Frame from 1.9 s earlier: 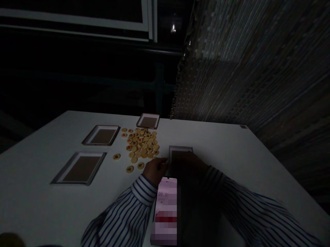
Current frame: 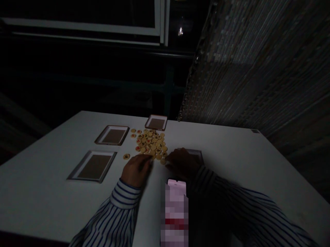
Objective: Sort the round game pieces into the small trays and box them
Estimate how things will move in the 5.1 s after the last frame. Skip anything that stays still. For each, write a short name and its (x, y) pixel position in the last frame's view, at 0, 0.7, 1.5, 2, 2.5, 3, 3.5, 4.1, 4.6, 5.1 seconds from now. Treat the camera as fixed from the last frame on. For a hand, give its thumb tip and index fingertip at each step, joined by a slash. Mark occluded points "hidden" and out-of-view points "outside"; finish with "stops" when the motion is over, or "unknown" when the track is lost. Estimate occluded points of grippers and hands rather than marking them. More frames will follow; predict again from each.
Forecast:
round wooden game piece: hidden (159, 157) (163, 159) (171, 162) (179, 163) (180, 163) (180, 162) hidden hidden hidden
left hand: (149, 161)/(151, 156) (153, 162)/(155, 156) (162, 160)/(162, 158) (170, 162)/(170, 160) (176, 165)/(177, 165) (179, 164)/(180, 164) (178, 163)/(179, 163) (173, 167)/(173, 163) stops
right hand: (168, 166)/(167, 161) (163, 159)/(164, 162) (166, 163)/(165, 159) (176, 164)/(171, 164) (183, 165)/(178, 161) (185, 165)/(181, 162) (183, 165)/(184, 166) (184, 165)/(185, 165) (183, 167)/(183, 167) (183, 166)/(182, 165)

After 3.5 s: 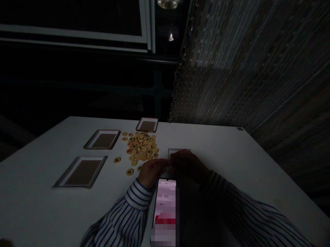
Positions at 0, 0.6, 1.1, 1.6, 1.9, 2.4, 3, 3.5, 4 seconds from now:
left hand: (167, 162)/(168, 163) (164, 167)/(164, 163) (163, 167)/(164, 163) (162, 167)/(164, 163) (145, 165)/(147, 161) (120, 156)/(120, 153) (123, 154)/(124, 149) (127, 153)/(128, 147) (127, 151)/(129, 146)
right hand: (172, 163)/(173, 165) (174, 164)/(175, 164) (174, 166)/(173, 166) (173, 165)/(173, 165) (169, 160)/(166, 157) (149, 150)/(150, 151) (144, 146)/(144, 146) (137, 146)/(141, 148) (139, 147)/(141, 148)

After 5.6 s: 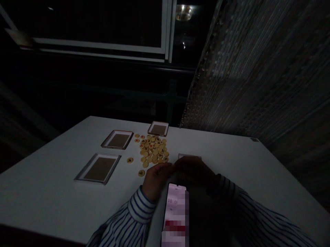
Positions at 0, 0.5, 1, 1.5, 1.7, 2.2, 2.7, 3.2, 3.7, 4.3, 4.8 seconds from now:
round wooden game piece with red mark: hidden hidden hidden hidden hidden hidden hidden hidden hidden (143, 145) (155, 155)
left hand: (173, 168)/(172, 166) (180, 165)/(179, 163) (179, 171)/(180, 168) (178, 172)/(179, 169) (178, 173)/(180, 169) (178, 173)/(180, 169) (171, 170)/(174, 165) (143, 157)/(143, 153) (141, 149)/(142, 145) (142, 147)/(143, 144) (156, 157)/(157, 150)
right hand: (178, 167)/(176, 168) (182, 169)/(180, 167) (188, 171)/(190, 170) (187, 173)/(188, 171) stops

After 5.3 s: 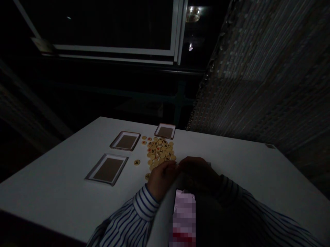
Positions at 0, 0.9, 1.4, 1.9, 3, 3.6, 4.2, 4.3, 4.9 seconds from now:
round wooden game piece with red mark: (177, 166) (190, 171) hidden hidden hidden hidden hidden hidden hidden
left hand: (178, 171)/(177, 164) (191, 173)/(192, 171) (185, 175)/(186, 170) (186, 178)/(188, 171) (186, 178)/(188, 172) (181, 176)/(182, 168) (150, 154)/(151, 152) stops
right hand: (181, 168)/(179, 169) (194, 178)/(191, 174) (208, 177)/(204, 175) (205, 180)/(204, 179) (199, 179)/(201, 178) (193, 179)/(196, 176) (165, 151)/(164, 151) (162, 150)/(162, 150) (159, 150)/(158, 148)

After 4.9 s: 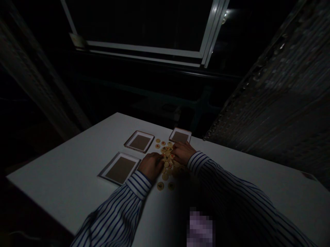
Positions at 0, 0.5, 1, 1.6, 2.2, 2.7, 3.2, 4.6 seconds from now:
round wooden game piece with red mark: (172, 156) (173, 155) (176, 159) (200, 177) (218, 188) hidden hidden hidden
left hand: (163, 161)/(165, 158) (164, 160)/(165, 156) (175, 161)/(175, 159) (200, 177)/(199, 174) (218, 188)/(216, 185) (205, 192)/(205, 186) stops
right hand: (174, 158)/(173, 155) (174, 157)/(173, 154) (177, 162)/(176, 158) (202, 177)/(199, 174) (220, 192)/(215, 183) (238, 207)/(231, 198) (237, 208)/(231, 200) (224, 205)/(223, 200)

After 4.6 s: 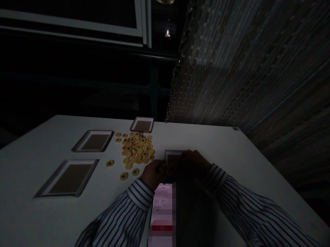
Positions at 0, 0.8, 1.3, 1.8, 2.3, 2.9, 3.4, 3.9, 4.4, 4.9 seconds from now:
round wooden game piece with red mark: hidden hidden hidden hidden hidden hidden hidden (122, 145) (119, 139) (143, 151)
left hand: (164, 167)/(166, 162) (164, 167)/(166, 163) (157, 164)/(159, 159) (114, 161)/(113, 157) (117, 153)/(119, 148) (123, 151)/(124, 146) (124, 150)/(124, 146) (122, 147)/(123, 145) (119, 143)/(121, 139) (142, 153)/(144, 149)
right hand: (180, 168)/(181, 165) (181, 168)/(182, 166) (191, 155)/(188, 154) (174, 154)/(173, 154) (139, 148)/(141, 150) (126, 146)/(127, 146) (126, 147)/(127, 147) (126, 145)/(124, 145) (121, 140)/(119, 138) (144, 153)/(144, 149)

